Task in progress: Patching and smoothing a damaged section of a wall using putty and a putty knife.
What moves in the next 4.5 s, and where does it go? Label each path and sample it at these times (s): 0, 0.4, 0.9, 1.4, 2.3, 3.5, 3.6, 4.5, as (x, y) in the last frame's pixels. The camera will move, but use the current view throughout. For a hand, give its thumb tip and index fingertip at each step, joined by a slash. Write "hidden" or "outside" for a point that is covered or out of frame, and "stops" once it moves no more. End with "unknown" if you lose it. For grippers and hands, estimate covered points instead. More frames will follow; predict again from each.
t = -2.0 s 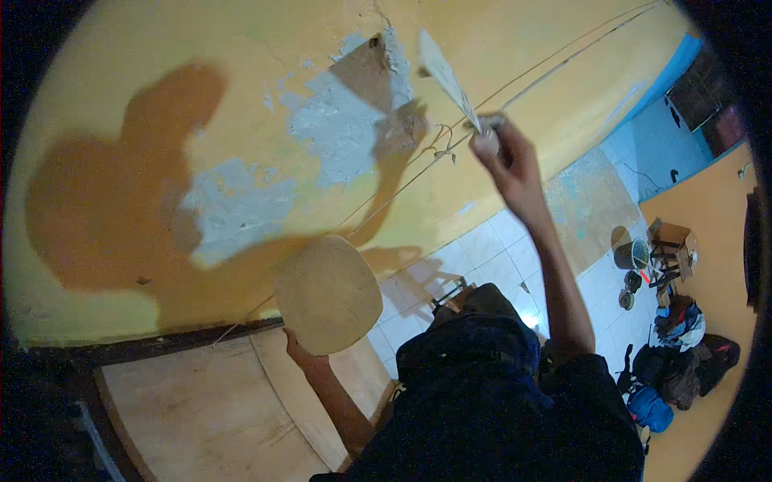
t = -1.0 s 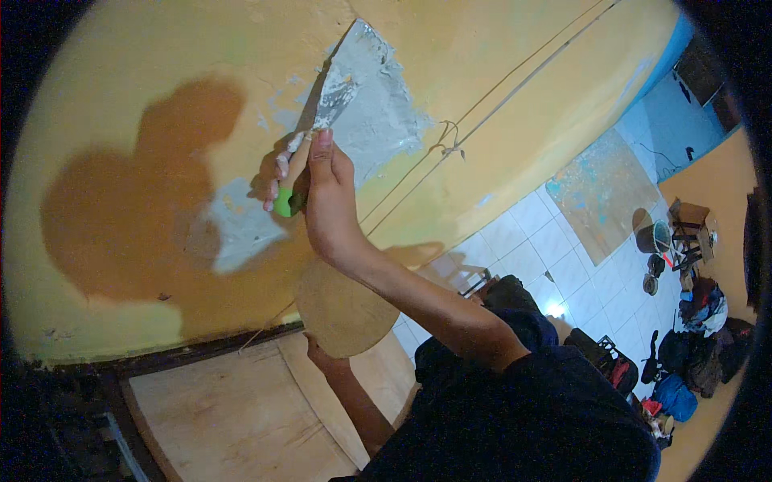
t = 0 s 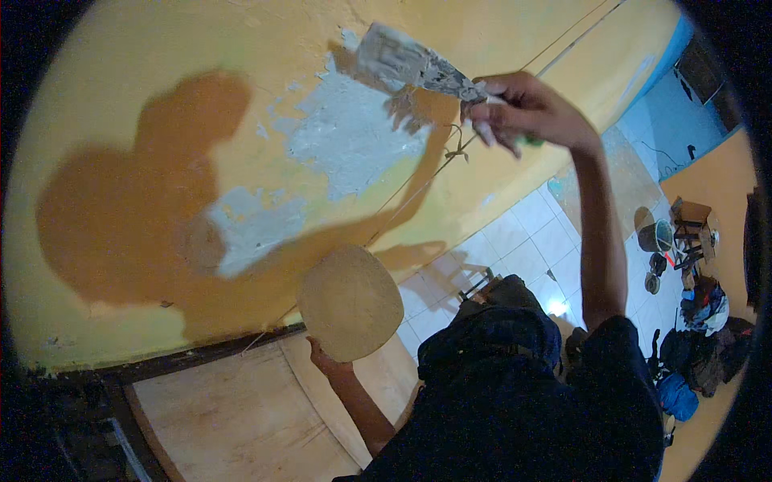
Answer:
putty knife with green-tipped handle: (444, 80) (435, 51) (440, 33) (455, 21) (468, 33) (444, 16) (442, 15) (311, 60)
right hand: (479, 117)/(471, 122) (488, 56)/(482, 63) (486, 26)/(488, 35) (502, 23)/(517, 30) (490, 14)/outside unknown

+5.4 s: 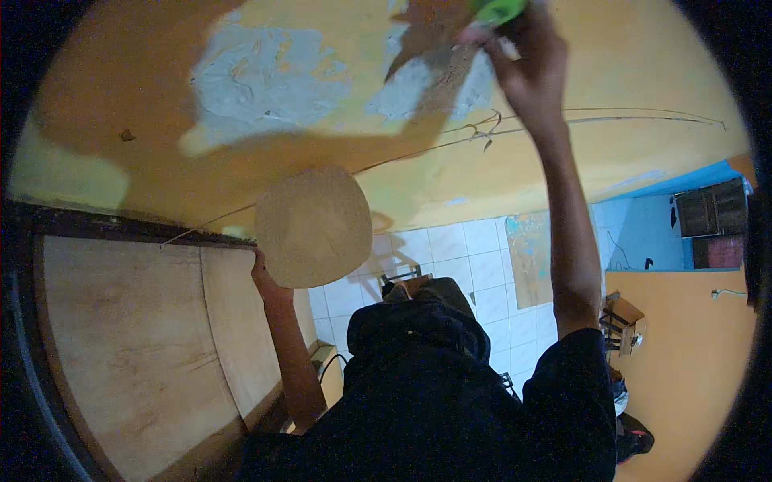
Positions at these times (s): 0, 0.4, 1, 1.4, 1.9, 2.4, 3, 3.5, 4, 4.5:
putty knife with green-tipped handle: (482, 22) (513, 83) (438, 203) (443, 186) (437, 110) (414, 118) (398, 149) (399, 148) (401, 153) (368, 144)
round tan putty container: (314, 228) (311, 229) (306, 230) (305, 231) (304, 233) (303, 233) (304, 232) (303, 232) (305, 232) (297, 234)
right hand: (477, 32)/outside (582, 92)/(587, 90) (474, 232)/(456, 226) (450, 222)/(459, 199) (445, 145)/(455, 119) (419, 155)/(432, 131) (399, 186)/(413, 166) (397, 185)/(411, 165) (386, 190)/(401, 173) (337, 167)/(340, 170)

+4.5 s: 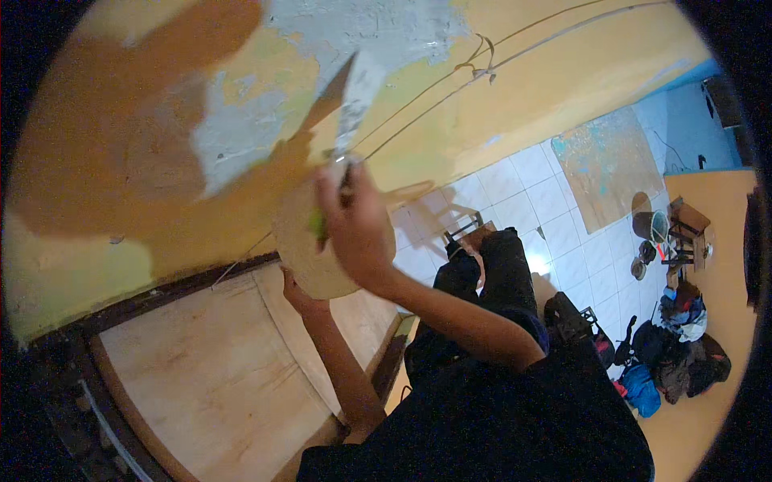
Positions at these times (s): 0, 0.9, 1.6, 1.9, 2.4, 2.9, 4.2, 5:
putty knife with green-tipped handle: (345, 135) (354, 124) (286, 168) (338, 149) (377, 120) (367, 136) (376, 107) (430, 101)
round tan putty container: (328, 239) (328, 240) (342, 225) (329, 234) (327, 237) (325, 235) stops
right hand: (319, 178)/(329, 176) (313, 171)/(325, 170) (265, 218)/(278, 217) (299, 190)/(309, 195) (335, 165)/(348, 163) (339, 172)/(354, 174) (339, 124)/(343, 144) (445, 90)/(404, 103)

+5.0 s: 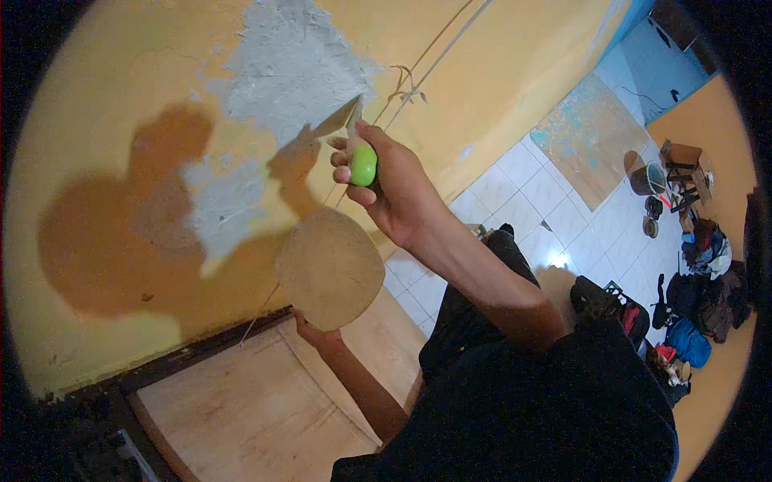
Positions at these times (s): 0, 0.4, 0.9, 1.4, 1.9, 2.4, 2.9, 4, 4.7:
putty knife with green-tipped handle: (357, 135) (355, 139) (359, 155) (358, 142) (350, 136) (353, 120) (368, 112) (314, 95) (310, 112)
right hand: (364, 123)/(340, 142) (351, 132)/(323, 154) (365, 146)/(337, 174) (370, 130)/(337, 155) (360, 128)/(327, 158) (358, 104)/(329, 135) (367, 99)/(339, 128) (325, 85)/(293, 128) (313, 98)/(291, 137)

